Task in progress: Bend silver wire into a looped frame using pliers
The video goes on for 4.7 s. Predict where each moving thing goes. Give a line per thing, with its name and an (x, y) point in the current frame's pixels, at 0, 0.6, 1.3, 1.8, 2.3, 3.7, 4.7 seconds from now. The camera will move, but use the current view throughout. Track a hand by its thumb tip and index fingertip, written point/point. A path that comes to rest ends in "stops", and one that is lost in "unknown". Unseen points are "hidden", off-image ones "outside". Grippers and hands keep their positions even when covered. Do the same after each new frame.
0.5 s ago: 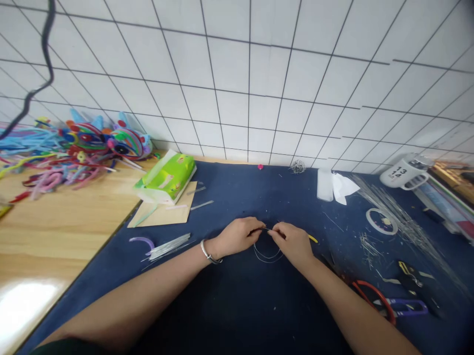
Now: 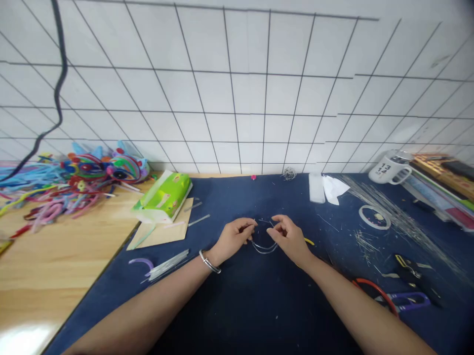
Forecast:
silver wire loop: (264, 236) (261, 223) (266, 234) (256, 247) (237, 251) (241, 253) (240, 272)
left hand: (253, 228)/(258, 225) (250, 221)/(253, 219) (252, 225)/(258, 228) (249, 234)/(250, 243) (221, 238)/(225, 249) (227, 244)/(231, 250) (233, 271)/(240, 279)
right hand: (271, 230)/(273, 220) (264, 243)/(272, 217) (281, 221)/(275, 223) (267, 231)/(272, 242) (254, 230)/(252, 245) (255, 237)/(250, 243) (242, 258)/(242, 263)

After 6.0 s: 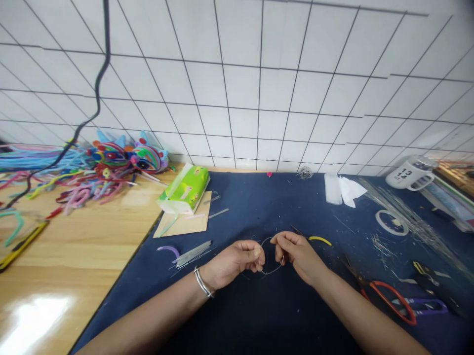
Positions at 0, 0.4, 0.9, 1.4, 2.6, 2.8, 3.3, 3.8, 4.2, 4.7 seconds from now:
silver wire loop: (272, 255) (271, 253) (268, 236) (268, 237) (275, 220) (273, 223) (275, 234) (276, 234) (279, 229) (267, 229)
left hand: (262, 251)/(264, 261) (259, 249)/(261, 259) (256, 241)/(262, 244) (257, 243)/(259, 242) (266, 220)/(266, 223) (267, 220)/(267, 224) (269, 223)/(273, 228) (269, 222)/(274, 224) (269, 223)/(272, 224) (260, 216)/(264, 219)
right hand: (281, 238)/(275, 243) (284, 237)/(279, 242) (284, 239)/(277, 243) (285, 238)/(279, 247) (286, 213)/(281, 219) (284, 215)/(278, 219) (280, 222)/(274, 226) (282, 221)/(278, 224) (285, 218)/(281, 221) (300, 214)/(300, 217)

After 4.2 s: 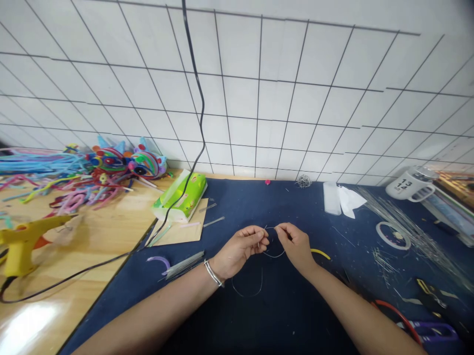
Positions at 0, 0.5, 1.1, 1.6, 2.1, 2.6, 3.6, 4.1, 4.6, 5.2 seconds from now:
silver wire loop: (274, 242) (261, 242) (256, 239) (259, 243) (259, 244) (261, 251) (260, 254) stops
yellow-handled pliers: (313, 253) (313, 253) (313, 253) (313, 253) (313, 253) (302, 249) (271, 227) (272, 228) (273, 228) (276, 229)
red-handled scissors: (389, 316) (389, 316) (389, 316) (370, 321) (376, 276) (369, 277) stops
left hand: (263, 235)/(267, 236) (255, 227)/(259, 230) (250, 224)/(252, 226) (252, 228)/(255, 230) (254, 228)/(257, 232) (261, 232)/(265, 238) (262, 233)/(266, 237) stops
right hand: (280, 230)/(276, 233) (296, 226)/(297, 229) (350, 306)/(347, 278) (361, 301)/(350, 277) (324, 259)/(320, 243) (308, 257)/(307, 252) (281, 254)/(283, 245) stops

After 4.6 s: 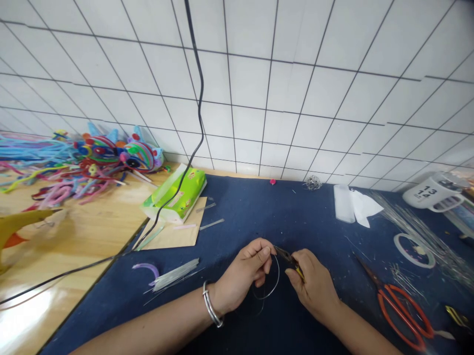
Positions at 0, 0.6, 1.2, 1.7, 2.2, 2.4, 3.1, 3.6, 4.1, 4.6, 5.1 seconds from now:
silver wire loop: (266, 275) (266, 276) (273, 272) (258, 257) (265, 278) (268, 282) (269, 285) (273, 291) (269, 290) (273, 294) (276, 297)
yellow-handled pliers: (295, 264) (297, 265) (296, 258) (299, 260) (303, 257) (304, 263) (300, 271) stops
left hand: (270, 248)/(274, 254) (270, 248)/(274, 254) (272, 255)/(277, 266) (275, 270)/(280, 278) (275, 257)/(278, 265) (268, 258)/(278, 261) (269, 260)/(280, 260) (272, 262)/(277, 272) (269, 262)/(277, 267) (273, 265)/(276, 277) (275, 266)/(278, 278)
right hand: (289, 271)/(291, 261) (290, 270)/(291, 262) (293, 265)/(297, 253) (306, 259)/(296, 253) (296, 258)/(296, 254) (296, 265)/(294, 259) (292, 274)/(291, 263) (292, 275)/(292, 267) stops

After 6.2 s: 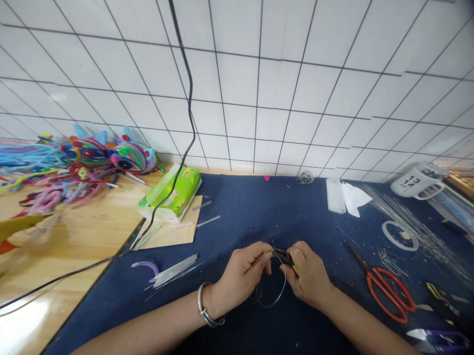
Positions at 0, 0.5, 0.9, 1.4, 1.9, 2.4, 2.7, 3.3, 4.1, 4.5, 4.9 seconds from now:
silver wire loop: (271, 282) (271, 277) (269, 262) (269, 262) (273, 261) (283, 260) (284, 260) (281, 252) (277, 242) (280, 246) (287, 261)
yellow-handled pliers: (291, 261) (291, 259) (292, 254) (292, 250) (301, 255) stops
left hand: (270, 255)/(274, 267) (269, 251)/(271, 265) (261, 244)/(265, 248) (266, 248)/(271, 249) (267, 245)/(271, 250) (281, 266)/(280, 273) (280, 265)/(283, 272) (272, 249)/(275, 249) (266, 241)/(269, 241) (270, 245)/(273, 244) (275, 252)/(278, 254)
right hand: (284, 266)/(286, 258) (284, 263)/(286, 254) (287, 255)/(288, 250) (290, 254)/(286, 246) (291, 250)/(288, 256) (296, 246)/(293, 252) (300, 246)/(296, 251) (299, 249)/(294, 257) (301, 245)/(293, 250) (300, 249)/(294, 254) (299, 254)/(293, 253)

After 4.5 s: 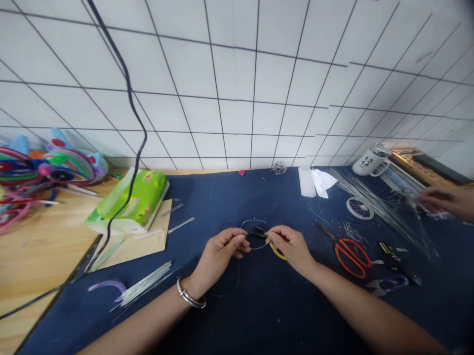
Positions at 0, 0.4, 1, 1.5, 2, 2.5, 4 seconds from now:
silver wire loop: (254, 235) (262, 247) (265, 258) (264, 266) (267, 262) stops
left hand: (243, 235)/(248, 234) (249, 241)/(253, 243) (256, 251)/(260, 255) (253, 250)/(259, 253) (256, 250)/(261, 250) (254, 247)/(258, 252) (256, 251)/(259, 254)
right hand: (273, 233)/(269, 239) (271, 238)/(267, 238) (268, 247)/(260, 237) (270, 247)/(262, 244) (269, 242)/(264, 239) (271, 241)/(265, 235) (271, 247)/(269, 237)

